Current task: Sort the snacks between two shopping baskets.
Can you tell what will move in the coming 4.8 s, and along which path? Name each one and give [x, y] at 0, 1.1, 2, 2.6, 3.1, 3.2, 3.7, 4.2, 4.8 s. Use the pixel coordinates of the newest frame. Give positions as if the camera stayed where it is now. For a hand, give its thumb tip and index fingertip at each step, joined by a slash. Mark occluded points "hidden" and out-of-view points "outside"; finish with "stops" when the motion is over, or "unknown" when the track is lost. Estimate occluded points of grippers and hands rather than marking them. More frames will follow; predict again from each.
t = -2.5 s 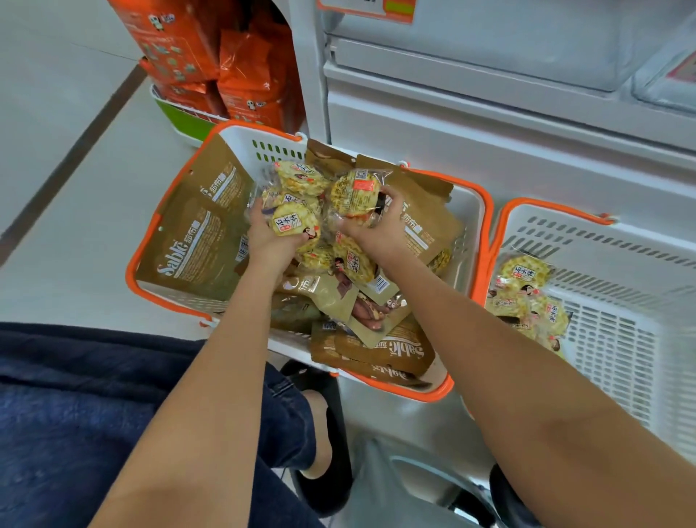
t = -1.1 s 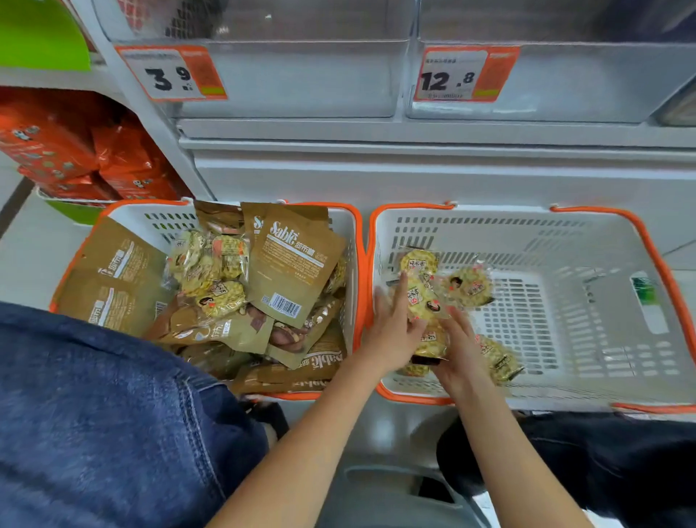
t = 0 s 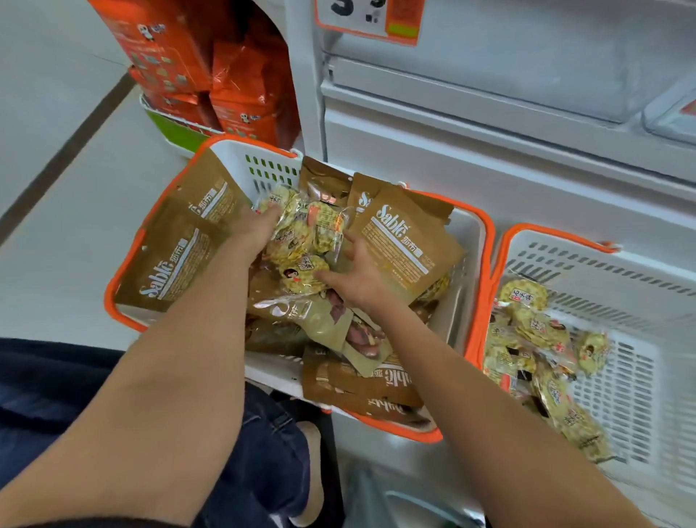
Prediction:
second bunch of yellow cracker packets: [299, 237] [414, 288] [554, 341] [565, 338] hidden hidden hidden hidden hidden
yellow cracker packet: [437, 286] [437, 286] [437, 286] [437, 286] [537, 281] [549, 289] [557, 312] stops
brown Sable pouch: [402, 240] [402, 240] [402, 240] [402, 240] [402, 240] [402, 240] [402, 240] [360, 218] [303, 243]
brown Sable pouch: hidden hidden [421, 249] [421, 249] [421, 249] [421, 249] [421, 249] [410, 243] [361, 221]
left hand: [283, 198]/[258, 200] [414, 251]/[388, 229] [430, 318]/[439, 297] [434, 278]/[427, 266] [556, 299]/[548, 282] [586, 319]/[573, 304] [378, 244]/[379, 232] [368, 198]/[346, 159] [271, 213]/[269, 223]
right hand: [316, 270]/[345, 231] [440, 295]/[451, 250] [564, 349]/[582, 330] [525, 363]/[547, 334] [616, 302]/[626, 275] [605, 304]/[601, 282] [486, 279]/[486, 253] [421, 227]/[442, 226] [407, 249]/[411, 225]

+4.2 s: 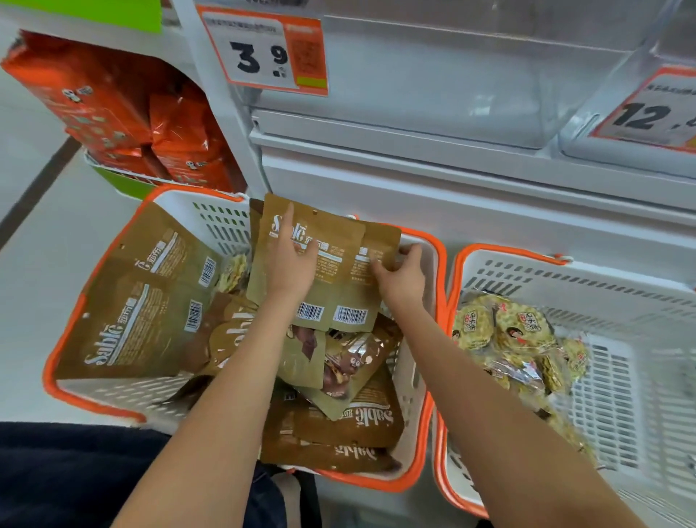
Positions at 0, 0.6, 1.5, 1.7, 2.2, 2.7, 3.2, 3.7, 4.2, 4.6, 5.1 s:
small stack of yellow cracker packets: hidden hidden [362, 294] [360, 297] [355, 302] [352, 307] [351, 313] [347, 326] [351, 300] [552, 308] [536, 346]
brown Sable pouch: [304, 261] [254, 289] [163, 269] [162, 289] stops
brown Sable pouch: [368, 274] [315, 259] [248, 253] [234, 252] stops
brown Sable pouch: [256, 343] [256, 343] [256, 343] [256, 343] [236, 337] [235, 341] stops
brown Sable pouch: [350, 365] [350, 365] [350, 365] [350, 365] [328, 344] [302, 320] [274, 336] [276, 340] [304, 367] stops
left hand: [317, 236]/[290, 200] [214, 266]/[215, 275] [258, 248]/[261, 224] [304, 286]/[310, 272] [324, 336]/[317, 310] [272, 310]/[296, 259] [335, 341]/[314, 291] [326, 345]/[311, 300] [318, 314]/[307, 284] [533, 319]/[523, 270] [431, 347]/[444, 343]
right hand: [375, 257]/[397, 253] [364, 282]/[366, 257] [254, 275]/[251, 282] [356, 275]/[348, 261] [332, 298]/[322, 303] [347, 313]/[378, 289] [341, 304]/[363, 312] [332, 333]/[359, 320] [331, 316]/[362, 286] [566, 354]/[554, 304] [546, 394]/[551, 364]

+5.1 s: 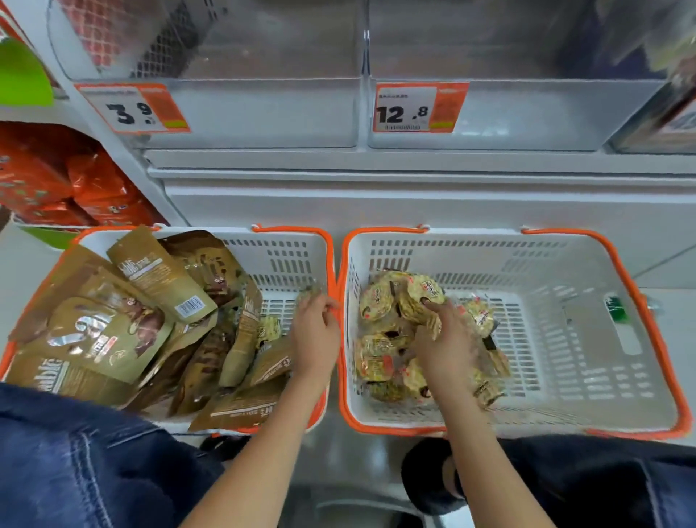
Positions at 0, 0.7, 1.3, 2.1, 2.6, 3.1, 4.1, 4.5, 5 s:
yellow cracker packet: [310, 296] [291, 306] [291, 311] [325, 273] [420, 329] hidden hidden hidden hidden
yellow cracker packet: hidden hidden hidden hidden hidden hidden [247, 393] [247, 393] [241, 378]
brown Sable pouch: [174, 357] [174, 357] [174, 357] [174, 357] [174, 357] [174, 357] [174, 357] [168, 371] [143, 376]
brown Sable pouch: [244, 332] [233, 330] [234, 319] [257, 323] [276, 326] [276, 326] [265, 323] [251, 283] [251, 283]
brown Sable pouch: [272, 365] [272, 365] [272, 365] [272, 365] [272, 365] [272, 365] [263, 352] [260, 347] [276, 331]
left hand: [323, 310]/[334, 305] [265, 340]/[261, 302] [270, 319]/[268, 306] [310, 263]/[318, 264] [350, 311]/[341, 293] [347, 334]/[338, 310] [212, 308]/[207, 297] [220, 383]/[214, 345] [188, 345]/[189, 333]
right hand: [419, 329]/[421, 306] [294, 314]/[286, 290] [299, 309]/[297, 283] [310, 308]/[313, 233] [426, 318]/[460, 279] [427, 353]/[416, 314] [276, 283]/[258, 279] [275, 327]/[246, 318] [266, 399]/[229, 400]

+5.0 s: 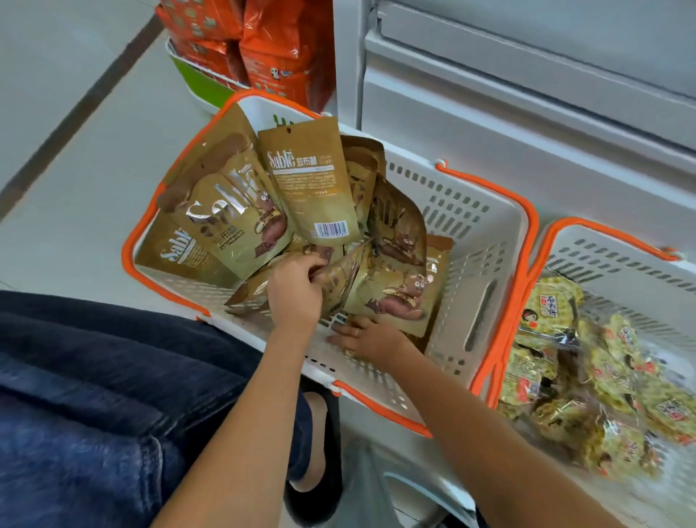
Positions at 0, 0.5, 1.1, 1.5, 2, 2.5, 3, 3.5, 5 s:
yellow cracker packet: [375, 341] [383, 327] [643, 372] hidden hidden hidden hidden hidden hidden
brown Sable pouch: [228, 212] [228, 212] [228, 212] [228, 212] [228, 212] [228, 212] [228, 212] [228, 212] [203, 170]
brown Sable pouch: [266, 283] [273, 287] [317, 311] [317, 311] [317, 311] [291, 289] [346, 300] [384, 296] [401, 280]
left hand: [319, 271]/[323, 258] [328, 282]/[332, 272] [522, 382]/[522, 360] [513, 385]/[523, 322] [491, 344]/[507, 294] [274, 311]/[295, 251] [245, 293]/[258, 278] [346, 293]/[353, 304] [264, 220]/[268, 216]
right hand: [363, 350]/[326, 333] [379, 356]/[371, 301] [614, 372]/[672, 350] [487, 386]/[516, 335] [566, 357]/[576, 313] [364, 301]/[324, 269] [417, 294]/[412, 302] [443, 281]/[437, 292] [304, 264]/[322, 264]

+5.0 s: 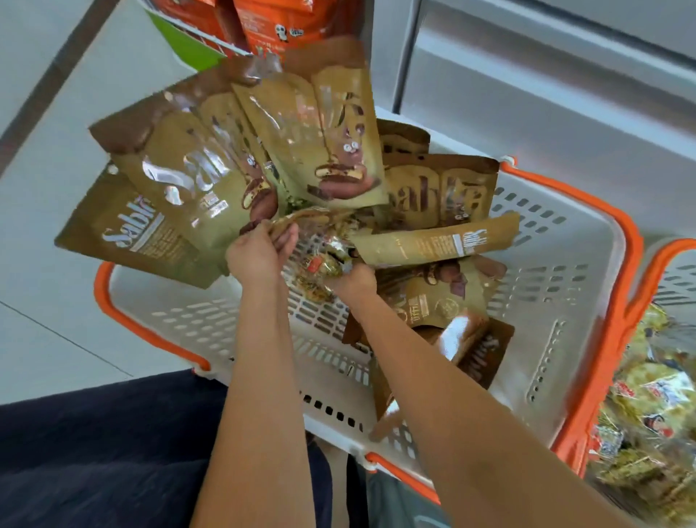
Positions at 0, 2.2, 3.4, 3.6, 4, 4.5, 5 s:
bunch of three yellow cracker packets: [324, 261] [332, 324] [348, 310] [357, 317] [356, 323] [329, 328] [360, 319]
brown Sable pouch: [190, 169] [225, 209] stops
brown Sable pouch: [315, 125] [318, 166] stops
left hand: [271, 229]/[276, 226] [362, 298]/[332, 279] [382, 295]/[333, 275] [386, 307]/[348, 280] [392, 307]/[330, 281] [365, 316]/[309, 281] [384, 323]/[353, 286]
right hand: [320, 275]/[340, 271] [350, 305]/[351, 293] [395, 266]/[381, 268] [402, 271]/[387, 272] [368, 284]/[352, 241] [391, 265]/[370, 251] [423, 274]/[410, 264]

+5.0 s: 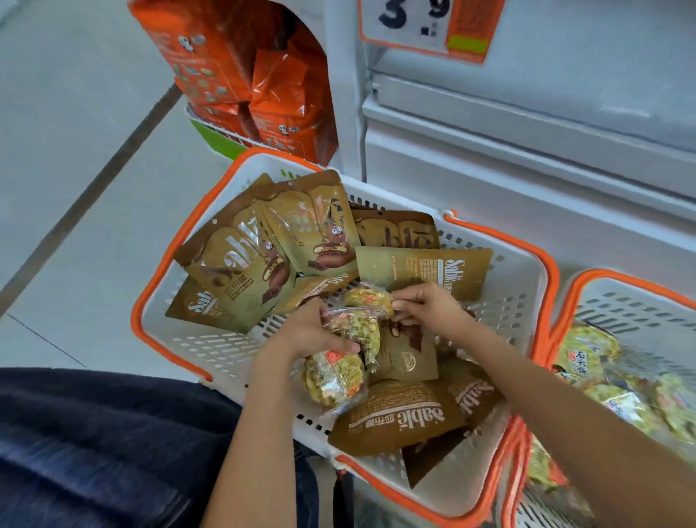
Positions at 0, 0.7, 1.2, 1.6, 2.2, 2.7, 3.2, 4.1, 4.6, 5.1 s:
bunch of three yellow cracker packets: [345, 348] [532, 369] outside [686, 436] [686, 436] [686, 436] hidden hidden hidden hidden
brown Sable pouch: [424, 270] [424, 270] [424, 270] [424, 270] [424, 270] [424, 270] [399, 275] [407, 278] [425, 314] hidden
brown Sable pouch: [313, 223] [313, 223] [313, 223] [313, 223] [313, 223] [313, 223] [313, 228] [309, 286] [367, 308] [375, 307]
left hand: [357, 345]/[334, 316] [635, 445]/[570, 292] outside [569, 481]/[585, 406] [555, 474]/[604, 438] [430, 362]/[446, 349] [317, 287]/[311, 272] [299, 245]/[300, 245] [347, 354]/[346, 315] [339, 321]/[326, 310]
right hand: [394, 306]/[384, 299] [597, 521]/[650, 343] outside [584, 475]/[594, 413] [620, 509]/[602, 437] [583, 388]/[557, 348] [411, 251]/[388, 207] [423, 256]/[405, 243] [461, 315]/[443, 313] [408, 355]/[402, 327]

